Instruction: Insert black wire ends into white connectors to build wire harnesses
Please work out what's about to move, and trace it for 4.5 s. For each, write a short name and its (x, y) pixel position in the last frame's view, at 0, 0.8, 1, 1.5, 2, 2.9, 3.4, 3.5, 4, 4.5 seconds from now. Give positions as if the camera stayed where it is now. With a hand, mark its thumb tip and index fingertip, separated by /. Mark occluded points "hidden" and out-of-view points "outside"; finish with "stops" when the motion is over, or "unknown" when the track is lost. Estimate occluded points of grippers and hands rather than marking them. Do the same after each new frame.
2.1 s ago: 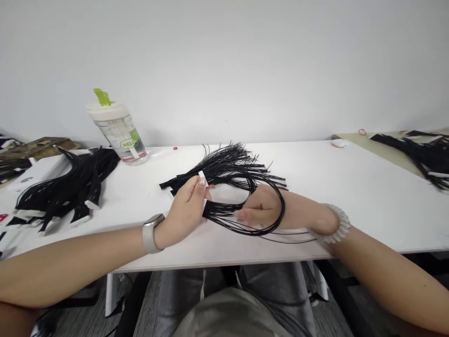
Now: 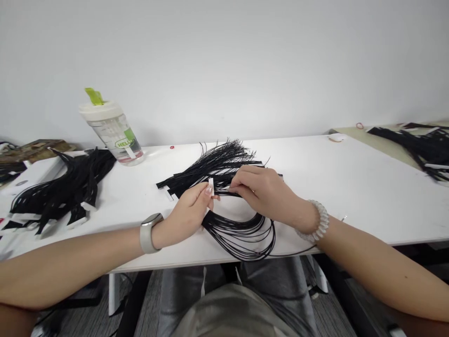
black wire harness with white connectors: (239, 227) (241, 231) (241, 231) (226, 193) (227, 192) (239, 224) (240, 224) (240, 225) stops
left hand: (213, 187)/(210, 209) (216, 191)/(212, 212) (217, 190)/(212, 211) (199, 172)/(203, 183) (199, 171)/(202, 181) (213, 186)/(211, 207) (215, 188)/(212, 207) stops
right hand: (235, 185)/(234, 191) (236, 191)/(233, 198) (234, 189)/(230, 195) (239, 228)/(251, 224) (254, 188)/(257, 196) (236, 182)/(240, 188) (237, 185)/(241, 192) (236, 184)/(240, 192) (230, 190)/(231, 197) (227, 191)/(226, 192)

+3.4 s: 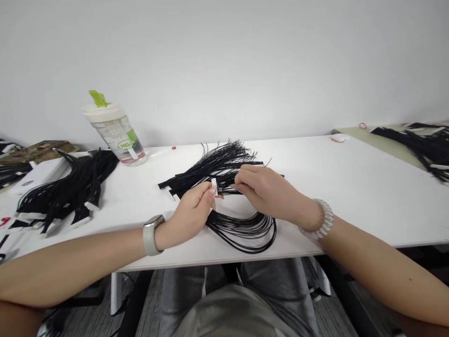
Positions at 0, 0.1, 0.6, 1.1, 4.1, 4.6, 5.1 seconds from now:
right hand: (238, 185)/(242, 193) (237, 185)/(241, 193) (231, 190)/(232, 197) (228, 192)/(227, 193) (191, 241)/(174, 194) (188, 232)/(173, 195) (203, 201)/(189, 175)

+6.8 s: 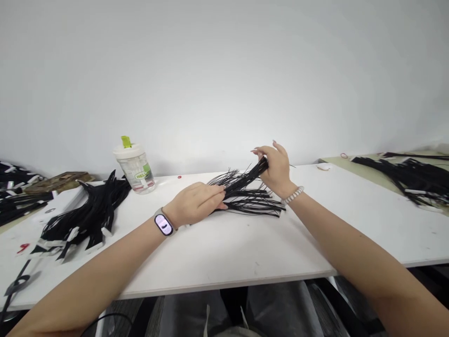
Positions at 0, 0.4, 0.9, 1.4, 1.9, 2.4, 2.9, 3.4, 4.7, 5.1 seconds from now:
black wire harness with white connectors: (243, 181) (215, 164) (216, 116) (245, 142) (228, 149) (260, 186) (268, 230) (265, 233) (270, 222) (264, 223)
left hand: (222, 205)/(224, 198) (178, 160)/(180, 157) (161, 136)/(173, 126) (203, 143)/(208, 149) (186, 147)/(199, 148) (224, 186)/(228, 180) (232, 227)/(231, 221) (230, 227)/(228, 223) (227, 227)/(225, 221) (240, 241)/(233, 225)
right hand: (265, 162)/(254, 151) (251, 176)/(251, 178) (251, 146)/(237, 163) (274, 154)/(270, 160) (257, 167)/(257, 173) (288, 194)/(296, 195) (239, 224)/(251, 231) (236, 221)/(241, 230) (289, 169)/(289, 170) (280, 158)/(281, 161)

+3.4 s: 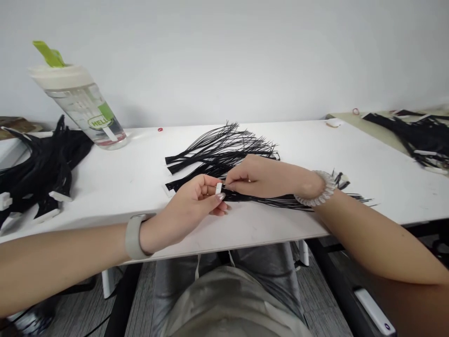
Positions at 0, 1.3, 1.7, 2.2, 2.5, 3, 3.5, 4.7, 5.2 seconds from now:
black wire harness with white connectors: (274, 200) (276, 185) (271, 187) (265, 160) (259, 147) (261, 147) (251, 140) (240, 137) (236, 152)
left hand: (226, 193)/(223, 187) (222, 192)/(220, 185) (240, 211)/(230, 189) (227, 170)/(219, 182) (216, 156)/(204, 171) (202, 152)/(194, 155) (196, 148)/(193, 153) (221, 178)/(209, 164) (186, 155)/(196, 167)
right hand: (234, 186)/(240, 196) (308, 118)/(307, 119) (307, 96)/(308, 100) (360, 61)/(316, 87) (371, 60)/(328, 95) unknown

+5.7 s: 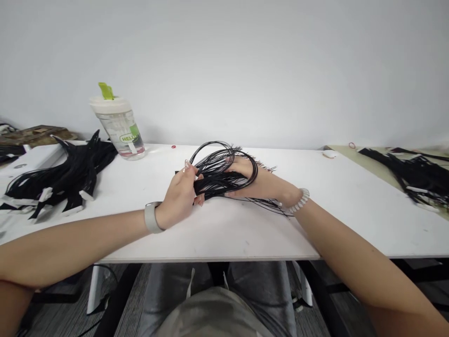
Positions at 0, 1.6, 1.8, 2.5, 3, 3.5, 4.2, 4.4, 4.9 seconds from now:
black wire harness with white connectors: (228, 178) (248, 212) (244, 214) (246, 216) (248, 218) (248, 224) (250, 226) stops
left hand: (190, 159)/(198, 178) (203, 184)/(206, 196) (203, 186)/(205, 200) (205, 179)/(207, 194) (202, 185)/(208, 200) (202, 197)/(210, 200) (202, 200)/(211, 203) (205, 204)/(213, 206) (207, 203)/(214, 206)
right hand: (229, 197)/(219, 177) (229, 200)/(227, 204) unknown

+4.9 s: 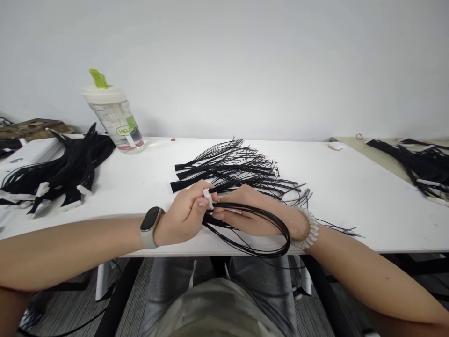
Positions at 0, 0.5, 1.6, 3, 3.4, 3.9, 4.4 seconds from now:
black wire harness with white connectors: (253, 225) (252, 223) (249, 210) (245, 223) stops
left hand: (208, 198)/(216, 201) (207, 196)/(214, 202) (202, 173)/(210, 185) (210, 178)/(213, 194) (212, 178)/(214, 197) (215, 181)/(216, 201) (215, 183)/(215, 204)
right hand: (217, 214)/(219, 221) (219, 210)/(219, 216) (270, 144)/(268, 145) (230, 181)/(234, 188) (229, 185)/(228, 189) (230, 185)/(230, 189) (232, 187)/(232, 194)

